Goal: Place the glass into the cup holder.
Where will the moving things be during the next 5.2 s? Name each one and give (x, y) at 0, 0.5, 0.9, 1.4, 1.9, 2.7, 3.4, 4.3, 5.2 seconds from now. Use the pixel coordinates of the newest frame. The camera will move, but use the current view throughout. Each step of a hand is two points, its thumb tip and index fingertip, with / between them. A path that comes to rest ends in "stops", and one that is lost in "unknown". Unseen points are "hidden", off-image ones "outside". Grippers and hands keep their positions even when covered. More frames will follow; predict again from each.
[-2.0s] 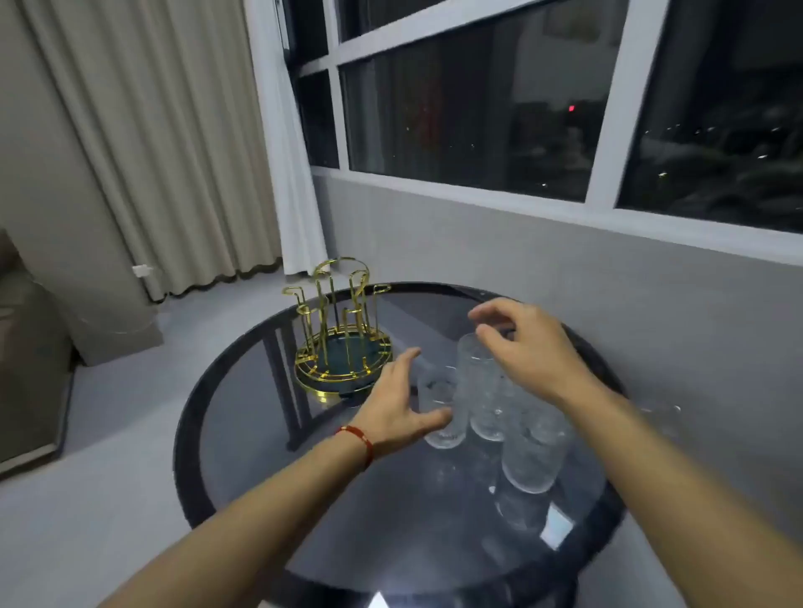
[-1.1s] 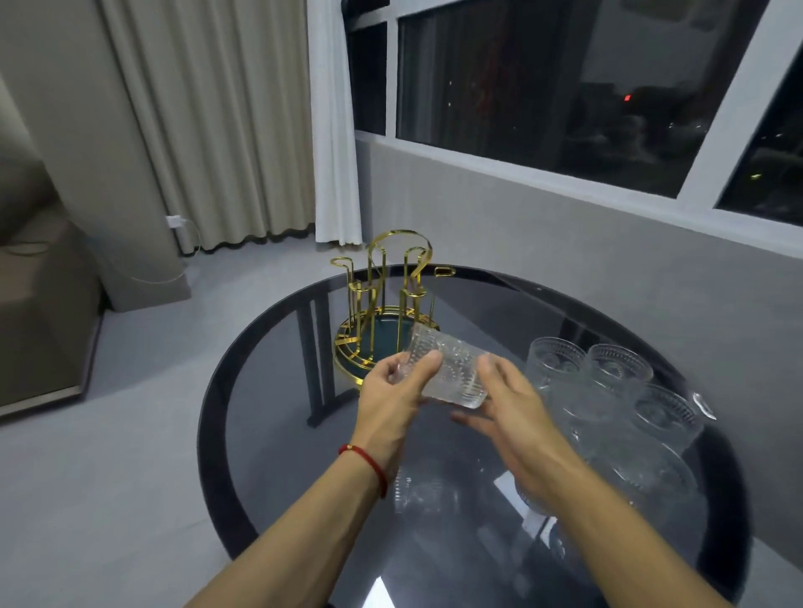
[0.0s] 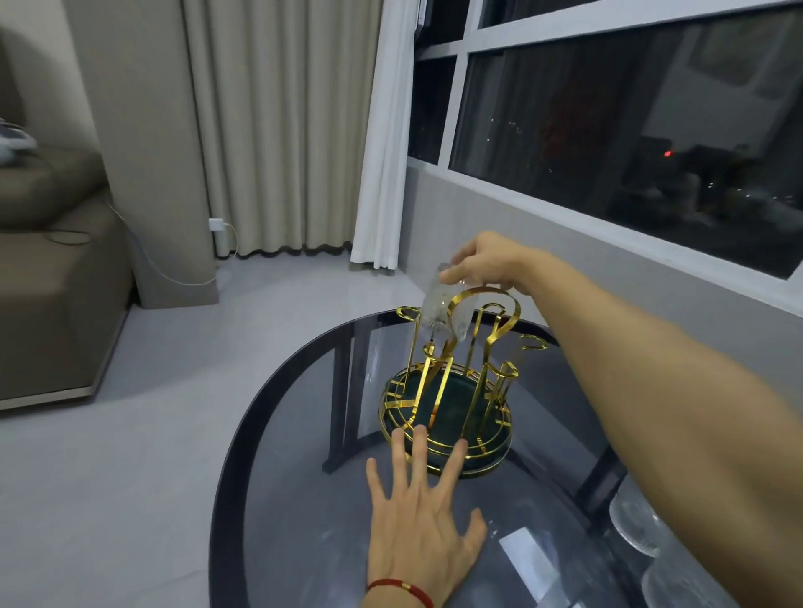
clear textured glass: (447, 305) (441, 321) stops
clear textured glass: outside outside outside outside outside (568, 516) (590, 301) (493, 320) (487, 335)
left hand: (484, 508)/(465, 435) (485, 510)/(464, 435) (477, 506)/(459, 435) outside/(598, 533) outside (577, 502)/(529, 462) (489, 495)/(469, 435) (489, 499)/(471, 447) (485, 492)/(470, 435)
right hand: (439, 277)/(450, 269) (428, 312)/(437, 289) (518, 291)/(510, 285) outside outside (619, 509)/(576, 497) (589, 283)/(631, 255) (492, 288)/(496, 276) (563, 299)/(541, 294)

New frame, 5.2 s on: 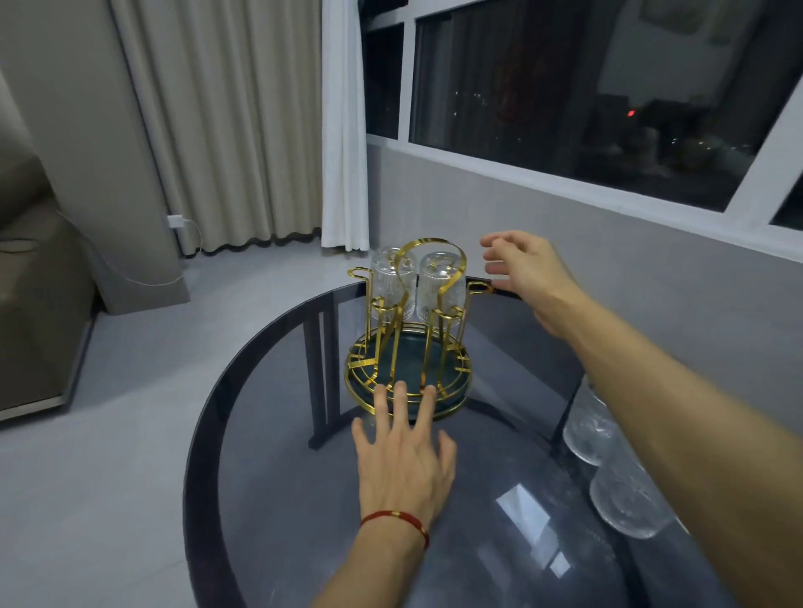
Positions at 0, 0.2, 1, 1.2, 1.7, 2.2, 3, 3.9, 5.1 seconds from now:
clear textured glass: (632, 490) (632, 490) (650, 480) (640, 485) (515, 462) (483, 394) (355, 253) (354, 302) (361, 300)
left hand: (444, 429)/(428, 380) (453, 434)/(438, 387) (684, 527)/(611, 427) (688, 529)/(607, 426) (553, 481)/(488, 411) (431, 428)/(418, 397) (428, 455)/(413, 405) (427, 455)/(411, 408) (564, 497)/(557, 439)
right hand: (501, 242)/(481, 240) (528, 345)/(506, 331) (688, 536)/(673, 475) (690, 527)/(673, 485) (573, 446)/(553, 440) (512, 392)/(510, 355) (327, 233)/(356, 202) (344, 275)/(357, 263) (703, 504)/(764, 481)

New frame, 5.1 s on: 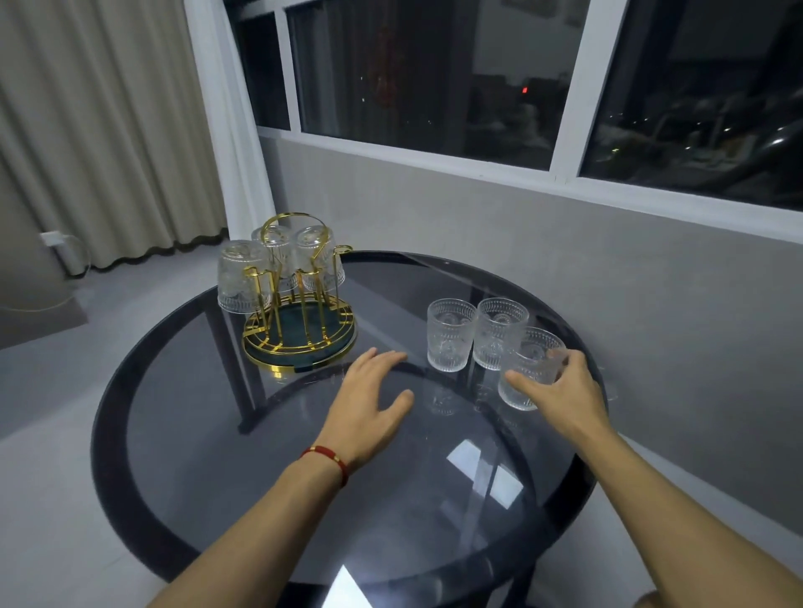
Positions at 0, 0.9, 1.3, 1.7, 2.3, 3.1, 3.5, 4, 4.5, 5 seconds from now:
clear textured glass: (531, 369) (376, 341) (375, 244) (352, 243) (343, 275) stops
clear textured glass: (499, 332) (499, 332) (499, 332) (499, 332) (499, 332) (499, 332) (500, 333) (489, 312) (341, 346) (261, 244)
left hand: (406, 388)/(402, 351) (362, 333)/(334, 318) (338, 380)/(317, 341) (338, 382)/(314, 344) (337, 381)/(312, 344) (374, 394)/(368, 351) (391, 399)/(388, 354) (399, 382)/(378, 337) (323, 333)/(301, 333) (316, 390)/(297, 350)
right hand: (503, 375)/(549, 354) (399, 328)/(391, 331) (367, 226)/(397, 203) (339, 229)/(355, 197) (327, 269)/(350, 236) (499, 362)/(544, 336) (478, 353)/(521, 332) (466, 346)/(504, 299) (336, 369)/(363, 324) (243, 253)/(271, 195)

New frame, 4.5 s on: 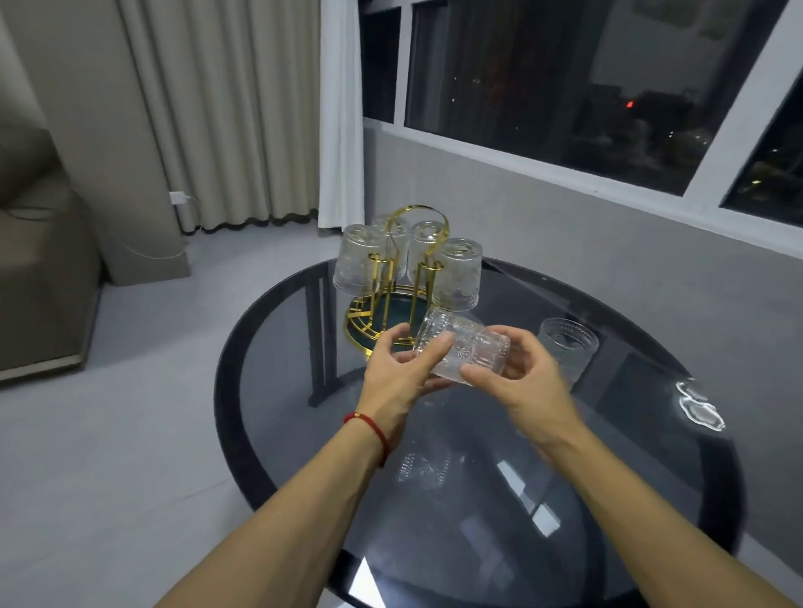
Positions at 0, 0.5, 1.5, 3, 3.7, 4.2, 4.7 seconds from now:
clear textured glass: (463, 349) (399, 232) (377, 284) stops
clear textured glass: (565, 351) (565, 351) (565, 351) (488, 355) (459, 251) (429, 289) (423, 294)
left hand: (450, 332)/(415, 326) (416, 385)/(400, 341) (415, 387)/(400, 347) (481, 339)/(435, 323) (430, 385)/(414, 342) (424, 388)/(409, 344) (424, 393)/(408, 349)
right hand: (460, 371)/(484, 330) (386, 240)/(419, 186) (384, 268)/(396, 235) (501, 360)/(496, 343) (453, 243)/(488, 204) (420, 275)/(427, 256) (421, 283)/(432, 249)

